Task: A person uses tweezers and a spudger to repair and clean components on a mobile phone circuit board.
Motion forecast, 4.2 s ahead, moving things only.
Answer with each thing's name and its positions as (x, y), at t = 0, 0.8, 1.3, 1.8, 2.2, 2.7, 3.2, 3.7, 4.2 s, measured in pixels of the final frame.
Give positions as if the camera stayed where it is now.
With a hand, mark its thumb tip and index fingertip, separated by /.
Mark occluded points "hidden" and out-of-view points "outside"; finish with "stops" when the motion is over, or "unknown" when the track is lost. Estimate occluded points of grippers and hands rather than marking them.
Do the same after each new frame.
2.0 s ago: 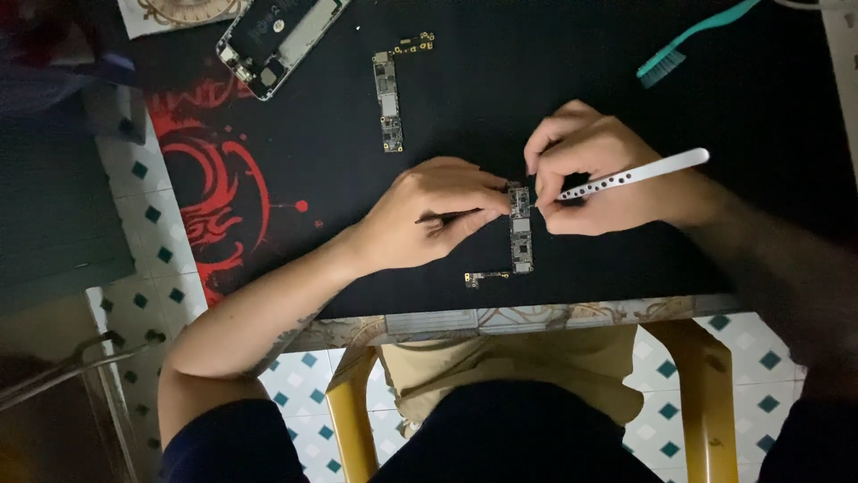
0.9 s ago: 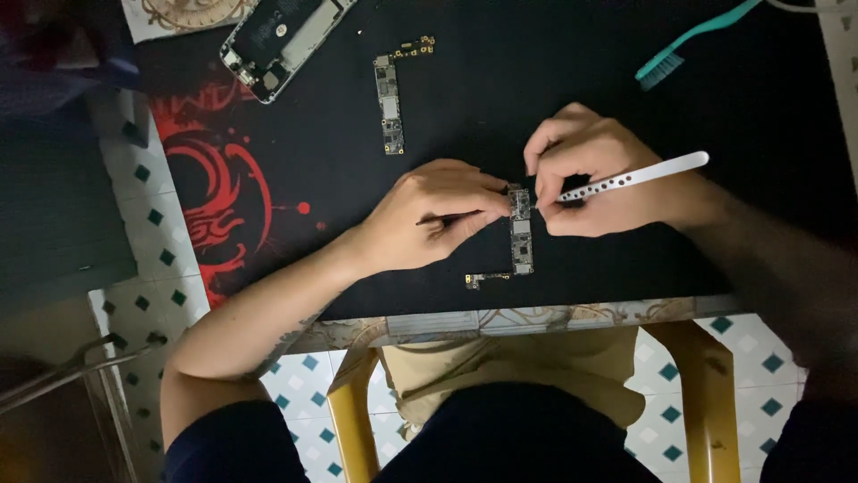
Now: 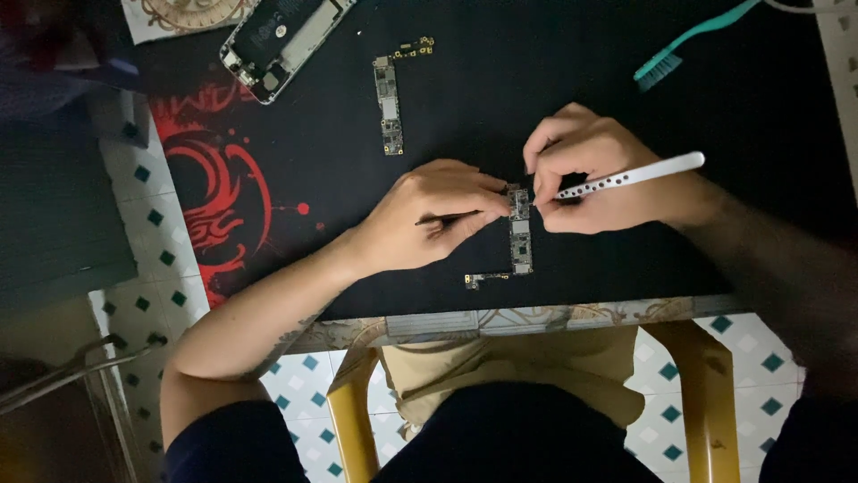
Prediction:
silver perforated metal tool: (618, 180) (620, 179) (619, 180) (617, 182) (617, 182) (618, 182) (627, 171) (622, 146) (602, 160)
black tweezers: (449, 217) (448, 218) (448, 218) (448, 218) (450, 217) (451, 220) (452, 221) (450, 235) (453, 242)
phone circuit board: (520, 229) (519, 231) (520, 230) (521, 230) (521, 231) (520, 235) (518, 238) (515, 249) (520, 256)
left hand: (500, 218)/(510, 216) (500, 217)/(510, 216) (496, 208)/(517, 215) (496, 210)/(513, 217) (498, 208)/(515, 219) (495, 212)/(517, 220) (495, 221)/(509, 225) (504, 238)/(506, 236) (506, 248)/(514, 241)
right hand: (541, 211)/(550, 209) (541, 206)/(550, 206) (543, 192)/(550, 207) (541, 195)/(551, 207) (540, 193)/(550, 207) (541, 197)/(548, 212) (542, 201)/(549, 204) (527, 159)/(539, 148) (513, 160)/(540, 159)

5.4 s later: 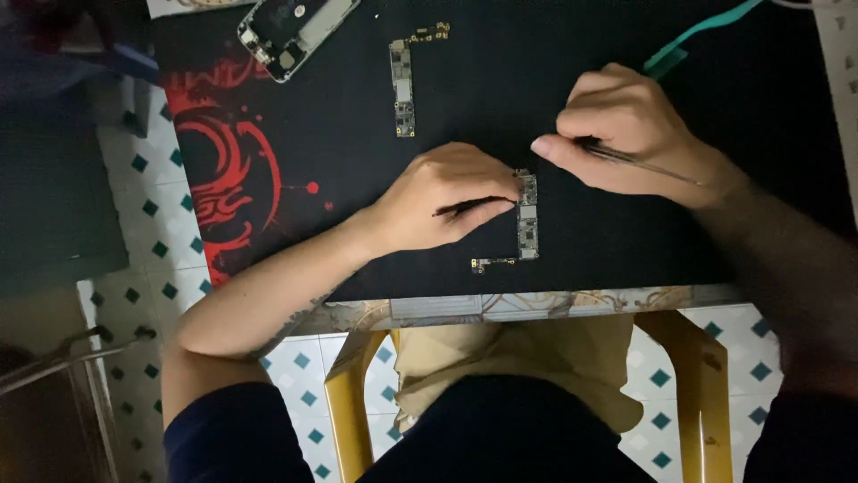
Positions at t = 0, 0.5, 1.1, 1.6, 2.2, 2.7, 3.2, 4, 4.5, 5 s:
silver perforated metal tool: (621, 158) (570, 217) (545, 223) (639, 149) (641, 144) (645, 154) (622, 154) (606, 153) (624, 175) (618, 167)
black tweezers: (468, 205) (446, 183) (451, 176) (467, 217) (462, 203) (457, 225) stops
phone circuit board: (528, 215) (527, 214) (522, 201) (531, 192) (529, 191) (529, 181) (524, 177) stops
left hand: (512, 208)/(518, 204) (496, 175)/(502, 170) (499, 163)/(504, 160) (513, 204)/(528, 199) (510, 191)/(520, 193) (509, 207)/(527, 205) (512, 203)/(523, 191) stops
right hand: (534, 137)/(587, 154) (512, 216)/(550, 181) (512, 213)/(516, 199) (566, 138)/(550, 144) (557, 180)/(563, 165) (560, 180)/(574, 179) (554, 169)/(579, 175) (550, 157)/(575, 175) (544, 179)/(573, 179) (543, 161)/(581, 173)

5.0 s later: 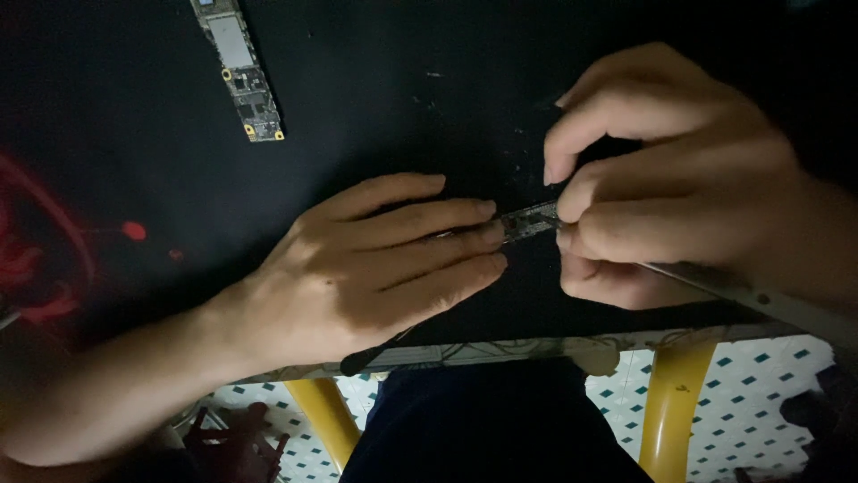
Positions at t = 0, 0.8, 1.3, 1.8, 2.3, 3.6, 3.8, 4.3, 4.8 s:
silver perforated metal tool: (704, 279) (699, 282) (701, 276) (702, 276) (699, 271) (712, 266) (711, 272) (766, 291) (543, 391)
black tweezers: (375, 350) (374, 351) (373, 352) (372, 353) (374, 352) (378, 353) (379, 353) (382, 352) (411, 424)
phone circuit board: (505, 228) (505, 227) (505, 227) (505, 227) (505, 226) (509, 226) (511, 232) (519, 248) (558, 448)
right hand: (544, 221)/(618, 259) (554, 219)/(605, 248) (556, 217)/(602, 246) (562, 208)/(605, 247) (550, 214)/(608, 247) (560, 209)/(607, 243) (567, 204)/(622, 243) (560, 222)/(601, 221) (729, 146)/(729, 97)

